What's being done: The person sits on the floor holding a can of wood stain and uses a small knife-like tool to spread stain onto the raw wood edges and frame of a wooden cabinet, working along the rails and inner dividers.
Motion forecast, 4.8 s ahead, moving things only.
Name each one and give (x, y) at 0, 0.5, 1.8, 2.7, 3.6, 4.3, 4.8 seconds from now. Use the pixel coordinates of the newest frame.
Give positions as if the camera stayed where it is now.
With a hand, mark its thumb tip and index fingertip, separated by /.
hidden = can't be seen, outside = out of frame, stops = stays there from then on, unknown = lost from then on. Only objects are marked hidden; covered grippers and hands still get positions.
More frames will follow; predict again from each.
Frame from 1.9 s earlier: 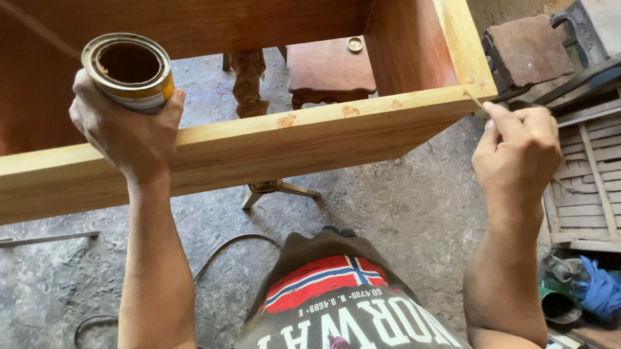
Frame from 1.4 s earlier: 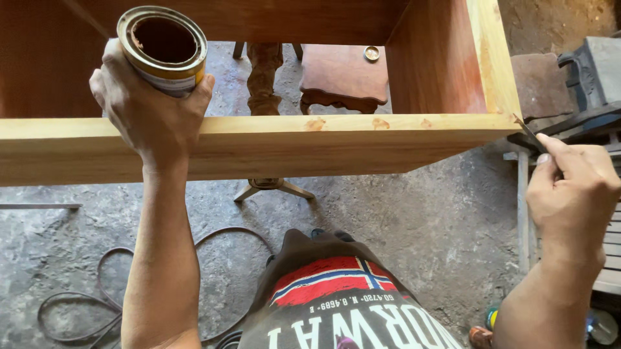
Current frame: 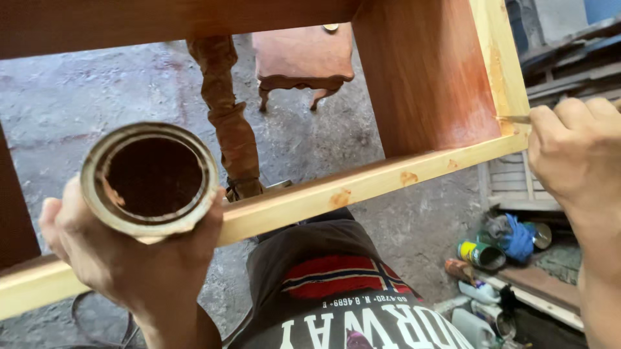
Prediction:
open yellow-labelled tin can: (150, 182) (228, 185) (231, 181) (221, 173) (225, 124) (190, 121) (39, 257)
small metal knife: (520, 119) (576, 22) (572, 49) (530, 25) (450, 106) (443, 128) hidden
left hand: (211, 202)/(115, 190) (276, 188)/(167, 149) (273, 189)/(172, 149) (262, 187)/(166, 147) (250, 155)/(156, 113) (239, 142)/(144, 113) (152, 241)/outside
right hand: (548, 130)/(547, 134) (604, 50)/(599, 46) (511, 86)/(577, 59) (474, 62)/(548, 29) (446, 131)/(443, 116) (444, 137)/(443, 121) unknown

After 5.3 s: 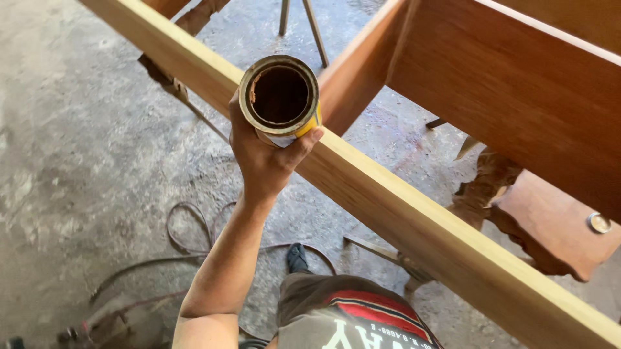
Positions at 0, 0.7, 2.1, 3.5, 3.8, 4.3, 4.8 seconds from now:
open yellow-labelled tin can: (280, 99) outside outside outside outside (390, 2) (388, 3)
small metal knife: hidden (466, 51) (453, 1) (440, 12) (438, 11) (459, 13) (455, 4)
left hand: (321, 127)/(264, 85) outside (385, 30)/outside (387, 32)/outside (387, 35)/outside (390, 39)/outside (389, 38)/outside
right hand: (568, 267)/(573, 252) (472, 68)/(472, 54) (458, 16)/outside (435, 25)/(445, 0) (433, 19)/outside (467, 32)/(464, 18) (464, 18)/(460, 8)

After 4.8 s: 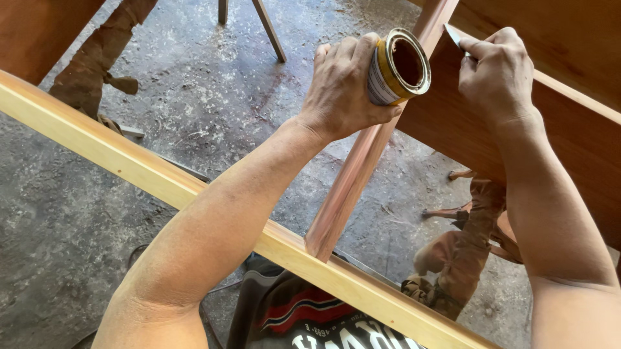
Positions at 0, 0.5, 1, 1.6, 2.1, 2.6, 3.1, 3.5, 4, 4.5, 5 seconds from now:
small metal knife: (460, 43) (475, 44) (453, 42) (476, 28) (440, 67) (434, 79) (462, 69) (490, 44) (486, 30) (484, 36) (501, 11)
right hand: (471, 60)/(465, 47) (486, 64)/(480, 54) (471, 60)/(465, 49) (481, 55)/(477, 39) (441, 67)/(439, 63) (437, 63)/(439, 62) (472, 77)/(464, 69) (495, 40)/(487, 34) (490, 26)/(481, 18) (488, 37)/(479, 26) (498, 24)/(503, 2)

